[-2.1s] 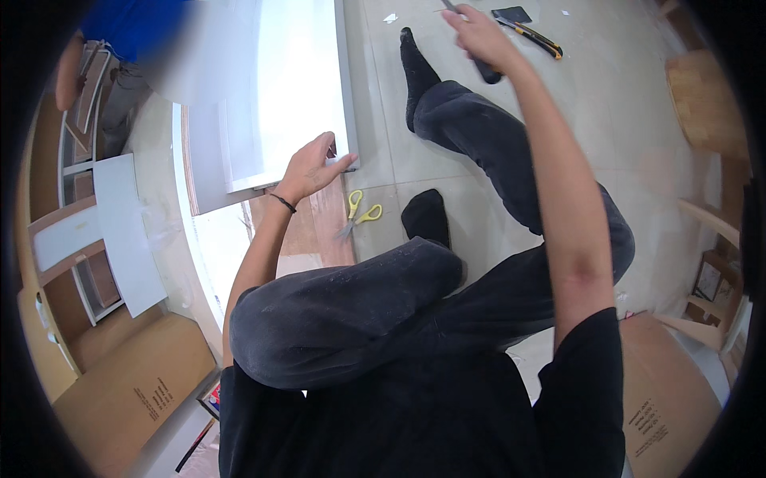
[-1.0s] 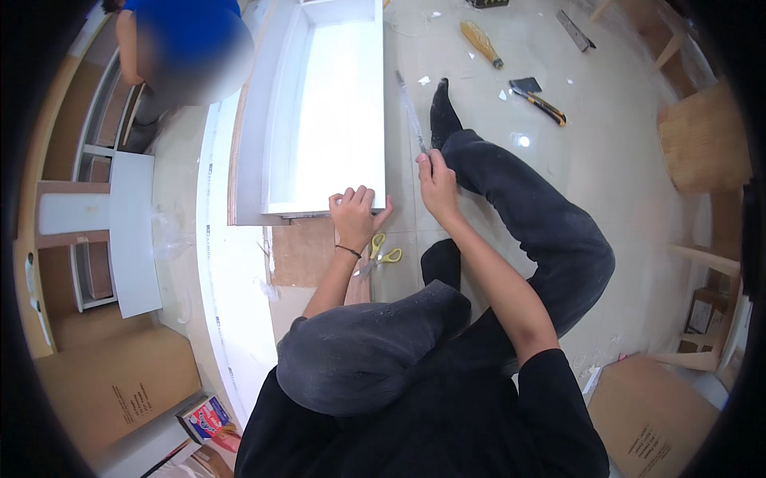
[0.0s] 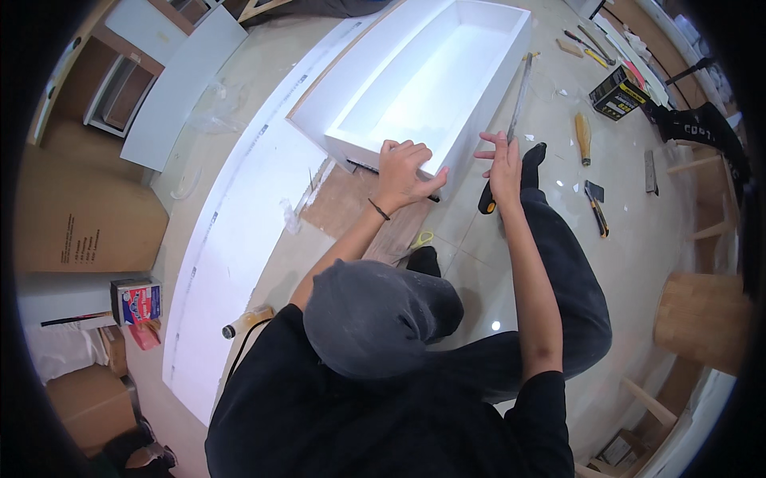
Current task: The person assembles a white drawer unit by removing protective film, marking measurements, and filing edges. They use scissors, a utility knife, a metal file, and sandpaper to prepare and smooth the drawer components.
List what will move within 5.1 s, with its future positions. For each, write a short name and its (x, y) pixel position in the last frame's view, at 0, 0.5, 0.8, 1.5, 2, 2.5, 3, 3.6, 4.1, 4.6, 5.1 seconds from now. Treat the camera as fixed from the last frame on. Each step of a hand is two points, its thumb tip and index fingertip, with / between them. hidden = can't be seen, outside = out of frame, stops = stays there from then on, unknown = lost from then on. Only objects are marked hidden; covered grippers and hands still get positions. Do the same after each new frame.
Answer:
white drawer: (425, 84) (410, 78) (402, 80) (403, 98) (386, 120) (394, 136) (395, 149) (396, 143) (432, 101) (401, 154) (428, 119)
metal file with black and orange handle: (511, 135) (454, 123) (415, 140) (407, 143) (423, 130) (367, 109) (394, 120) (387, 106) hidden hidden hidden
left hand: (444, 171)/(424, 167) (381, 115)/(387, 134) (349, 112)/(380, 134) (341, 114)/(377, 133) (341, 110)/(373, 131) (349, 116)/(363, 123) (364, 118)/(362, 114) (371, 120)/(358, 109) (348, 118)/(376, 134) (374, 125)/(361, 112) (377, 130)/(371, 122)
right hand: (503, 131)/(489, 138) (455, 133)/(458, 140) (423, 152)/(429, 157) (413, 156)/(424, 165) (395, 20)/(368, 50) outside/(290, 48) (371, 22)/(339, 62) (387, 5)/(352, 56) (387, 24)/(377, 74) (372, 20)/(353, 68) (382, 23)/(339, 62)

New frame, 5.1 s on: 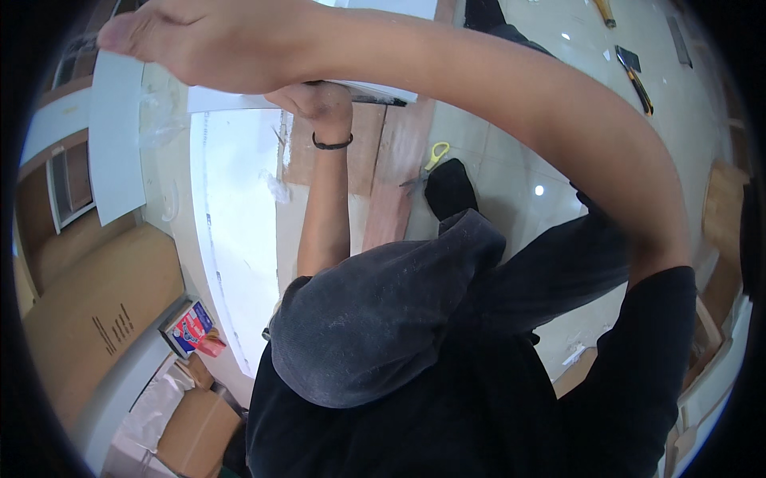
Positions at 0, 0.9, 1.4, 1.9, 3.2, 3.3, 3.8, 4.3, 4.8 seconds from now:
white drawer: (377, 10) (317, 38) (317, 29) (352, 27) (374, 14) (376, 17) (376, 17) (361, 22) (372, 30)
metal file with black and orange handle: hidden (402, 14) (390, 5) (466, 67) (679, 187) (684, 193) (605, 43) (477, 73) (496, 86)
left hand: (311, 56)/(296, 52) (241, 73)/(294, 69) (234, 73)/(296, 69) (387, 69)/(405, 90) (437, 108)/(407, 93) (435, 113)/(403, 95) (406, 131)/(402, 109) (428, 129)/(407, 109) (442, 114)/(421, 105)

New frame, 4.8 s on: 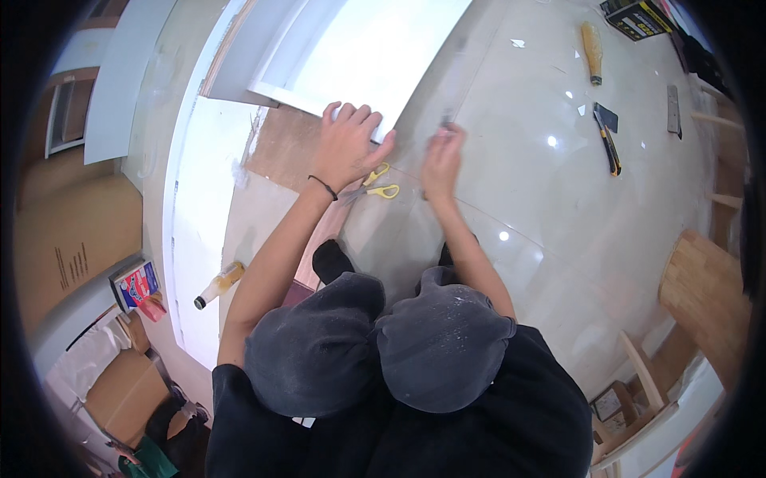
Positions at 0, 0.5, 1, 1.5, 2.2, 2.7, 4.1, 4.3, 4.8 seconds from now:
white drawer: (347, 50) (367, 18) outside outside outside (237, 8) (237, 13) stops
metal file with black and orange handle: (448, 119) (508, 125) (503, 137) stops
black and yellow utility knife: (608, 145) (608, 145) (608, 145) (608, 145) (568, 120) outside outside outside outside
left hand: (389, 137)/(374, 125) (394, 134)/(376, 130) (379, 114)/(358, 117) (294, 55)/(282, 79) (206, 74)/(243, 83) (191, 67)/(239, 71) (206, 62)/(241, 59) stops
right hand: (443, 129)/(444, 130) (502, 135)/(511, 133) (398, 28)/(400, 5) (484, 35)/(504, 14) (570, 91)/(576, 84) outside outside outside outside

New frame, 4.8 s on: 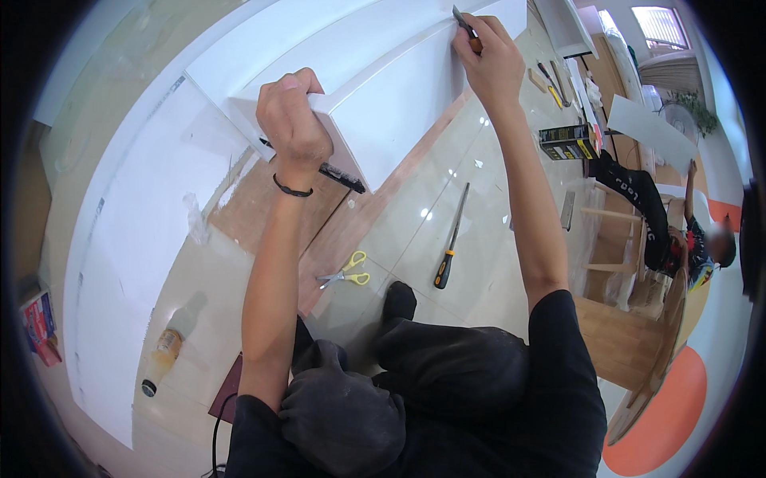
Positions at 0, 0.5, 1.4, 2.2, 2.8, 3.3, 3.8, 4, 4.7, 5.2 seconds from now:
white drawer: (365, 62) (359, 65) (356, 74) (355, 61) (358, 74) (354, 72) (349, 72) (349, 71) (363, 63) (362, 56)
black and yellow utility knife: (472, 36) (454, 42) (421, 73) (440, 58) (453, 48) (439, 52) (399, 89) (374, 115) (494, 25) (508, 11)
left hand: (292, 81)/(314, 102) (295, 77)/(319, 95) (289, 79)/(323, 96) (291, 76)/(320, 92) (295, 84)/(321, 101) (302, 81)/(322, 99) (299, 78)/(330, 94) (302, 78)/(329, 94) (302, 88)/(324, 107) (294, 91)/(314, 117)
right hand: (458, 31)/(461, 18) (443, 40)/(445, 24) (416, 71)/(414, 50) (334, 174)/(309, 153) (447, 44)/(446, 32) (438, 52)/(436, 38) (398, 89)/(394, 68) (373, 113)/(369, 89) (489, 26)/(489, 15) (504, 13)/(503, 5)

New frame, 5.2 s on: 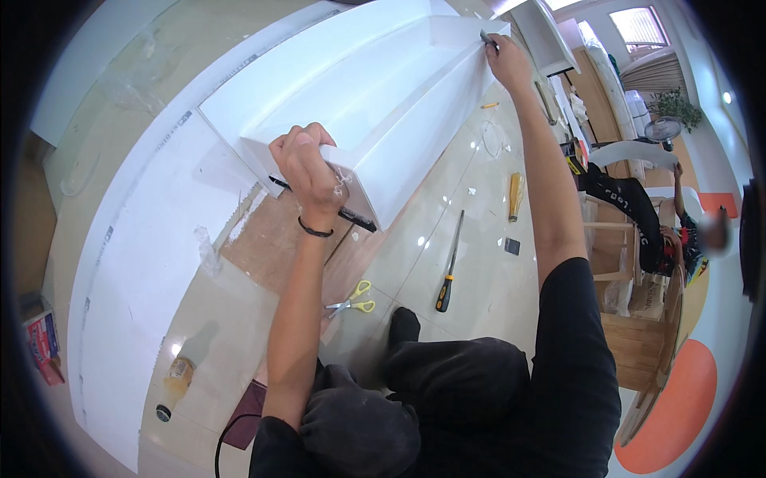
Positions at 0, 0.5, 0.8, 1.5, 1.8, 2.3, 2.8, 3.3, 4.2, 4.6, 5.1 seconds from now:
white drawer: (365, 102) (363, 105) (364, 103) (371, 98) (364, 99) (367, 92) (369, 98) (369, 103) (370, 102) (387, 118) (403, 149)
black and yellow utility knife: (492, 44) (489, 47) (480, 51) (454, 81) (431, 101) (360, 206) (452, 97) (441, 94) (323, 315) (469, 222) (432, 254)
left hand: (307, 135)/(324, 158) (308, 132)/(322, 156) (310, 131)/(320, 152) (308, 126)/(318, 141) (312, 122)/(325, 136) (319, 121)/(327, 134) (322, 129)/(321, 135) (312, 126)/(325, 138) (319, 127)/(330, 138) (327, 142)/(337, 163) (383, 217)/(382, 228)
right hand: (488, 45)/(487, 36) (484, 50)/(482, 42) (476, 53)/(474, 44) (447, 76)/(445, 65) (427, 94)/(425, 81) (362, 161)/(356, 141) (440, 87)/(439, 75) (434, 85)/(434, 71) (344, 286)/(323, 278) (461, 191)/(457, 182) (448, 215)/(444, 207)

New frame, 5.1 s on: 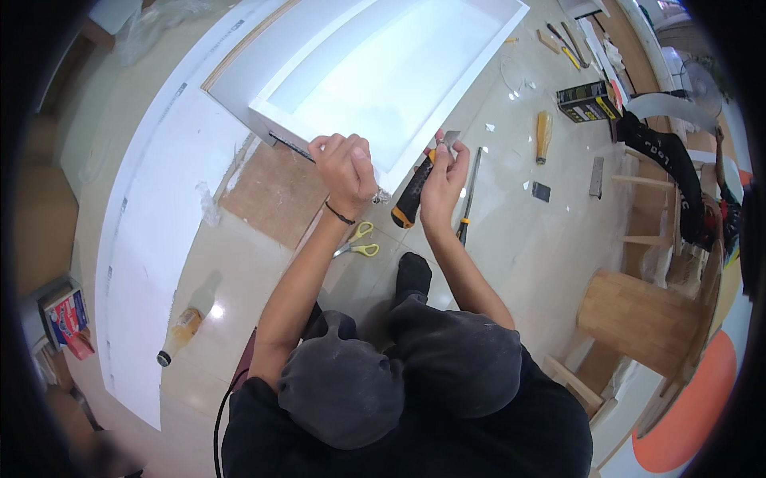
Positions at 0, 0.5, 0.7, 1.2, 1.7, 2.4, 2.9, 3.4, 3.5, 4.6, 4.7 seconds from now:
white drawer: (377, 74) (381, 95) (378, 91) (390, 92) (387, 88) (395, 69) (369, 52) (343, 30) (336, 27) (353, 34) (352, 35)
metal file with black and orange handle: (469, 201) (469, 201) (469, 201) (469, 201) (476, 207) (495, 164) (454, 63) (454, 44) (450, 38) (435, 10) (434, 25)
black and yellow utility knife: (418, 185) (417, 195) (411, 196) (444, 211) (431, 254) stops
left hand: (361, 147)/(365, 161) (372, 175)/(373, 179) (367, 178)/(367, 181) (364, 206)/(360, 190) (363, 178)/(360, 183) (355, 148)/(362, 168) (275, 107)/(318, 132) (292, 91)/(301, 104) (289, 92)/(297, 100) (275, 83)/(272, 95) (274, 81)/(272, 95)
right hand: (446, 145)/(443, 138) (438, 165)/(436, 159) (428, 170)/(426, 165) (434, 208)/(437, 203) (462, 224)/(475, 217) (479, 181)/(478, 171) (453, 81)/(448, 80) (453, 56)/(451, 58) (451, 50)/(445, 52) (438, 20)/(435, 35) (437, 35)/(437, 45)

